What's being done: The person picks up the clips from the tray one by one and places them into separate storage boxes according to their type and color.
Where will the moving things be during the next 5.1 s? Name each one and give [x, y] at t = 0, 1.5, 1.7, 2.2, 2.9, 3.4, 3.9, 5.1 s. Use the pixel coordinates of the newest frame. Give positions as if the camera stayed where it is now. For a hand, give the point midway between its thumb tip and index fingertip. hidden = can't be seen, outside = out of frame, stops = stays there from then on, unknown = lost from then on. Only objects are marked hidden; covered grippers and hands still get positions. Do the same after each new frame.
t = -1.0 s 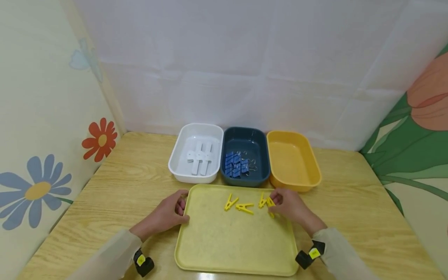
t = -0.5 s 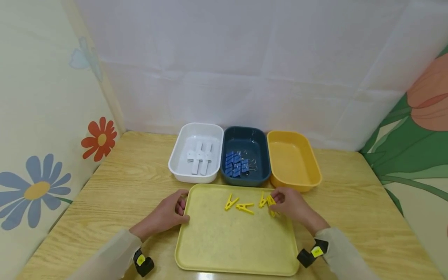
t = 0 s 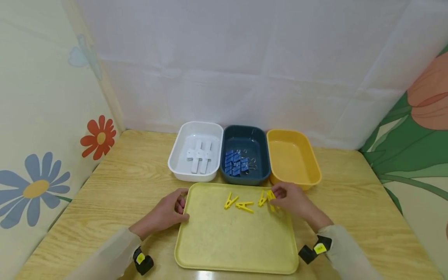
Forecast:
yellow clothespin: [272, 200] [281, 179] [280, 177] [279, 170] [280, 164] [278, 163] [279, 164] [276, 167]
right hand: [263, 197] [272, 176] [272, 174] [272, 167] [272, 160] stops

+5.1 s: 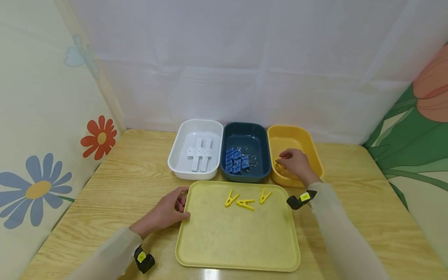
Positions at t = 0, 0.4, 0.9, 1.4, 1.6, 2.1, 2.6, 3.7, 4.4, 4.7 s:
right hand: [272, 159] [273, 158] [273, 162] [271, 168] [267, 171] [257, 181] [253, 189] [252, 195] [252, 192] [251, 192]

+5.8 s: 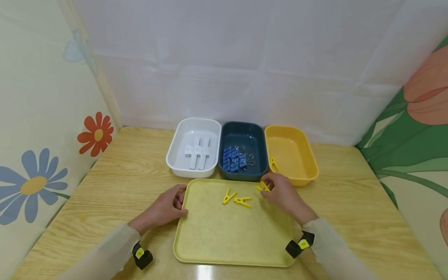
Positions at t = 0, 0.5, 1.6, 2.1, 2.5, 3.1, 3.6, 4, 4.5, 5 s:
yellow clothespin: [264, 187] [269, 182] [282, 166] [283, 161] [282, 159] [283, 159] [282, 160] [282, 160] [282, 163] [282, 163]
right hand: [253, 186] [260, 180] [272, 164] [274, 161] stops

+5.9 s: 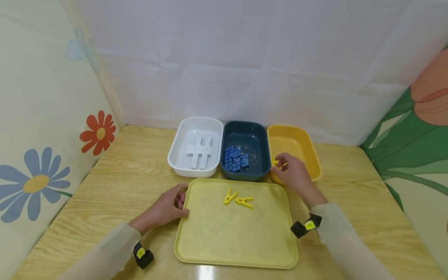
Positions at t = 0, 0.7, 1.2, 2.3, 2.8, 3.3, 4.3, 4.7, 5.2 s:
yellow clothespin: [244, 202] [244, 202] [244, 202] [244, 200] [244, 200] [246, 199] [261, 185] [270, 178] [280, 169]
right hand: [266, 164] [255, 176] [246, 184] [234, 201] [234, 202] [236, 201] [251, 186] [260, 179] [271, 169]

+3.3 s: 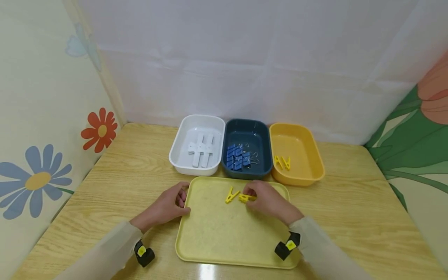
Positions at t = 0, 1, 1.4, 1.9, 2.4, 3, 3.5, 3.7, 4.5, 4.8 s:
yellow clothespin: [247, 198] [263, 184] [272, 178] [282, 168] [289, 164] [293, 159] [295, 158] [295, 158] [291, 161] [292, 164]
right hand: [237, 200] [253, 185] [262, 178] [273, 168] [280, 164] [285, 160] stops

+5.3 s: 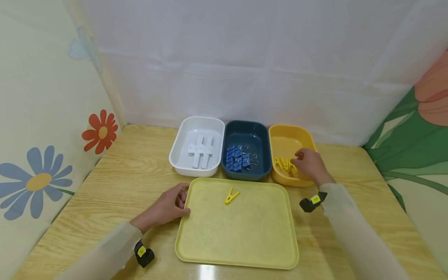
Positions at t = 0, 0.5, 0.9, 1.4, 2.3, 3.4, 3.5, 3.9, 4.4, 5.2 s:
right hand: [286, 158] [281, 159] [278, 163] [271, 169] [251, 179] [229, 191] [227, 192] [222, 198] [224, 200] [227, 203]

